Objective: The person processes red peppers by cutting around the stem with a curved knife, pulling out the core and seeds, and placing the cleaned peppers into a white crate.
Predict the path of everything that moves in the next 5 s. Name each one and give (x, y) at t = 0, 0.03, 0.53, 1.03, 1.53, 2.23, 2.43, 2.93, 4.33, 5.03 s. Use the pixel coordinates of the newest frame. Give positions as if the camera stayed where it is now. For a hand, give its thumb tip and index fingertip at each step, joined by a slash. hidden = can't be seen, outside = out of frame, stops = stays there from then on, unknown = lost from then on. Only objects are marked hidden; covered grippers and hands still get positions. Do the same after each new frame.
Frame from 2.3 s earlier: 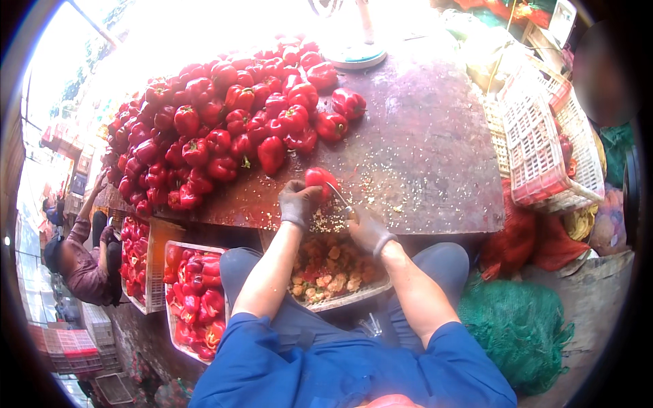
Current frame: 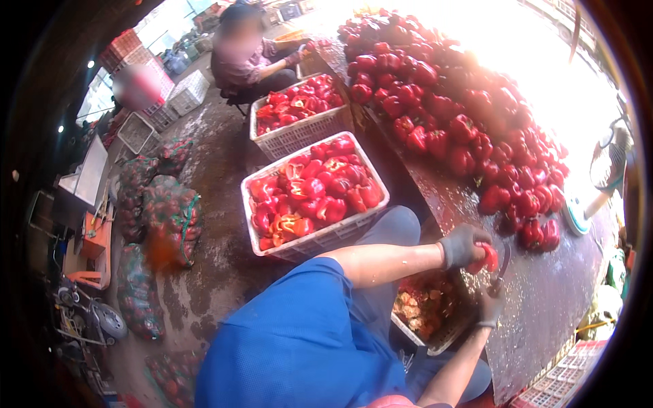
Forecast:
curved knife: (503, 267) (501, 263) (467, 277) (464, 279) (485, 269) (504, 276) (503, 273) (506, 273) (485, 268) (511, 277)
red bell pepper: (484, 257) (480, 248) (278, 197) hidden hidden hidden hidden hidden hidden hidden
red bell pepper: (494, 199) (494, 199) (494, 199) (494, 199) (494, 199) (493, 191) (487, 201) (492, 254) (487, 243) (490, 275)
left hand: (481, 253)/(487, 243) (478, 244)/(485, 234) (284, 199)/(277, 189) (292, 221)/(281, 203) (361, 179)/(358, 169) (491, 210)/(502, 191) (485, 210)/(490, 196) (476, 258)/(488, 247) (485, 244)/(482, 241) (485, 275)/(487, 275)
right hand: (481, 288)/(487, 280) (480, 288)/(485, 280) (462, 300)/(465, 289) (457, 301)/(466, 288) (470, 290)/(476, 282) (485, 296)/(491, 290) (486, 292)/(491, 287) (486, 285)/(494, 280) (476, 285)/(479, 286) (493, 282)/(493, 274)

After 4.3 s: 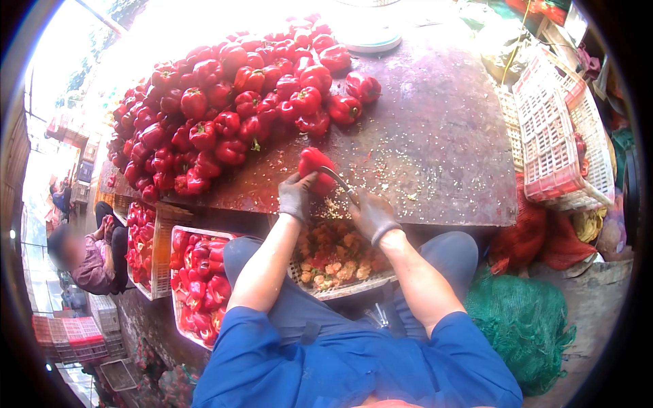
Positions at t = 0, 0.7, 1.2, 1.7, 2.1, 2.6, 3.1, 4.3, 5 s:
curved knife: (342, 184) (366, 162) (359, 160) (364, 159) (359, 164) (359, 160) (364, 162) (383, 156) (336, 210)
red bell pepper: (317, 169) (345, 188) (340, 185) (344, 190) (339, 193) (338, 193) (336, 191) (299, 176) (177, 308)
left hand: (315, 173)/(315, 171) (339, 196)/(346, 189) (328, 188)/(342, 183) (332, 194)/(346, 184) (340, 197)/(341, 182) (331, 184)/(347, 179) (340, 189)/(329, 176) (291, 171)/(301, 157) (184, 303)/(172, 304)
right hand: (351, 204)/(358, 197) (352, 191)/(353, 178) (363, 186)/(349, 177) (362, 195)/(352, 186) (353, 202)/(359, 183) (350, 205)/(348, 175) (349, 201)/(353, 188) (363, 189)/(364, 186) (355, 237)/(350, 229)

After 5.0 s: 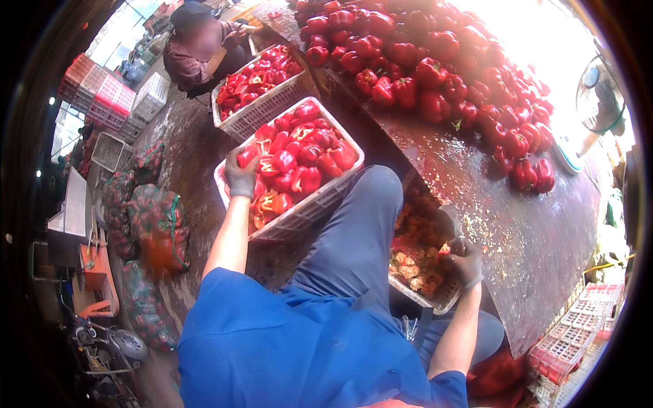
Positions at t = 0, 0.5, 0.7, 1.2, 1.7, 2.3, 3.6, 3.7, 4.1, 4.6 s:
curved knife: (456, 226) (432, 238) (430, 238) (499, 214) (519, 227) (523, 226) (473, 238) (473, 238) (499, 231) (513, 232)
red bell pepper: (515, 144) (515, 144) (515, 144) (515, 144) (521, 146) (524, 170) (476, 216) (475, 215) (475, 207) (478, 232)
left hand: (258, 159)/(246, 150) (283, 199)/(273, 181) (274, 197)/(266, 177) (494, 141)/(501, 115) (517, 152)/(528, 138) (521, 165)/(530, 152) (470, 229)/(479, 197) (471, 231)/(481, 197) (474, 215)/(478, 192) (477, 234)/(482, 222)
right hand: (447, 256)/(449, 248) (438, 262)/(439, 255) (435, 262)/(435, 254) (478, 236)/(483, 228) (499, 244)/(499, 237) (504, 241)/(505, 235) (467, 251)/(471, 249) (467, 252)/(471, 250) (480, 246)/(491, 241) (482, 238)/(486, 228)

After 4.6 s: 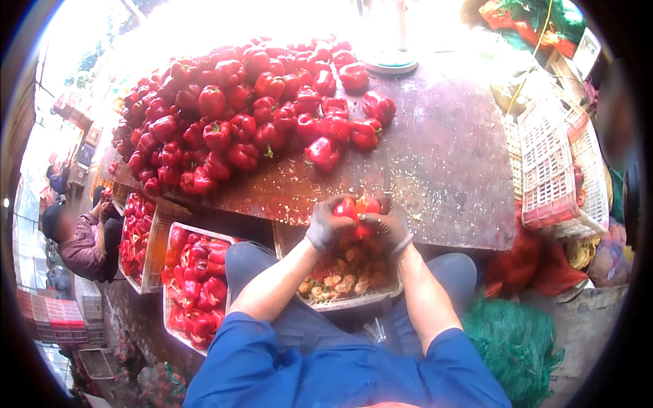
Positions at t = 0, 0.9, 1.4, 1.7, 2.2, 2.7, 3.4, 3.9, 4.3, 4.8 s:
curved knife: (387, 182) (400, 185) (385, 177) (400, 182) (390, 174) (395, 187) (353, 200) (347, 208) (346, 221) (344, 244)
red bell pepper: (356, 214) (359, 217) (359, 199) (365, 209) (359, 218) (356, 207) (190, 238) (191, 296) stops
left hand: (352, 220)/(353, 203) (344, 216)/(349, 200) (351, 217)/(350, 194) (366, 223)/(357, 186) (357, 205)/(360, 195) (352, 197)/(355, 186) (182, 239)/(175, 228) (218, 302)/(204, 295) (231, 307)/(218, 292) (220, 312)/(204, 298)
right hand: (361, 218)/(362, 202) (378, 214)/(368, 201) (372, 200)/(367, 198) (370, 203)/(376, 190) (369, 218)/(373, 178) (375, 203)/(374, 172) (358, 233)/(354, 215) (353, 239)/(349, 223) (357, 247)/(354, 232) (363, 259)/(363, 249)

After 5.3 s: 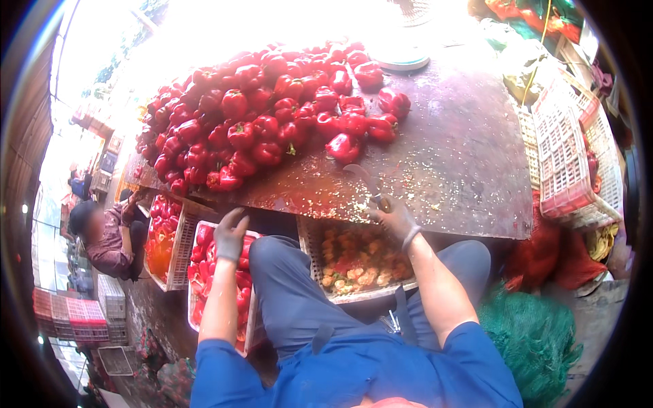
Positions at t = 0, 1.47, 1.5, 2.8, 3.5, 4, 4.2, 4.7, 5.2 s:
curved knife: (366, 181) (368, 182) (373, 180) (405, 161) (398, 162) (382, 177) (359, 219) (363, 220) (356, 207)
red bell pepper: (344, 149) (331, 171) (336, 173) (378, 189) (369, 199) (321, 170) (222, 201) (204, 310) hidden
left hand: (246, 221)/(240, 213) (330, 173)/(328, 173) (333, 174)/(332, 173) (380, 202)/(371, 179) (365, 188)/(368, 184) (319, 164)/(316, 156) (229, 193)/(222, 190) (210, 303)/(208, 305) (238, 201)/(234, 192)
right hand: (368, 211)/(371, 206) (366, 209)/(372, 204) (365, 206)/(374, 199) (386, 199)/(391, 180) (386, 196)/(384, 186) (378, 210)/(379, 202) (370, 238)/(368, 226) (375, 241)/(372, 229) (367, 233)/(368, 222)

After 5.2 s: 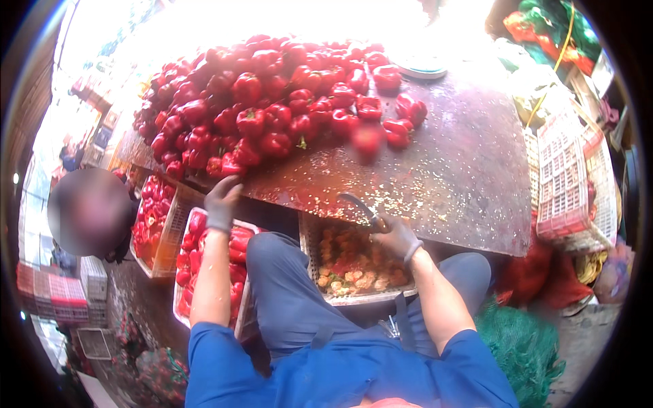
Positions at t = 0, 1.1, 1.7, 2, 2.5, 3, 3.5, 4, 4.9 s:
curved knife: (363, 209) (377, 183) (375, 197) (374, 198) (394, 174) (415, 168) (420, 171) (406, 169) (401, 167)
red bell pepper: (367, 140) (364, 180) (359, 177) (360, 177) (382, 193) (391, 198) (397, 193) (385, 206) (384, 205)
left hand: (239, 189)/(235, 180) (357, 190)/(351, 173) (353, 182)/(345, 169) (360, 183)/(348, 165) (371, 195)/(370, 181) (372, 195)/(376, 183) (379, 209)/(385, 185) (379, 204)/(384, 193) (382, 201)/(386, 191)
right hand: (373, 237)/(374, 225) (376, 203)/(380, 198) (376, 217)/(381, 215) (380, 219)/(383, 215) (376, 203)/(386, 191) (398, 197)/(393, 188) (396, 195)/(396, 190) (390, 208)/(395, 184) (393, 211)/(400, 177)

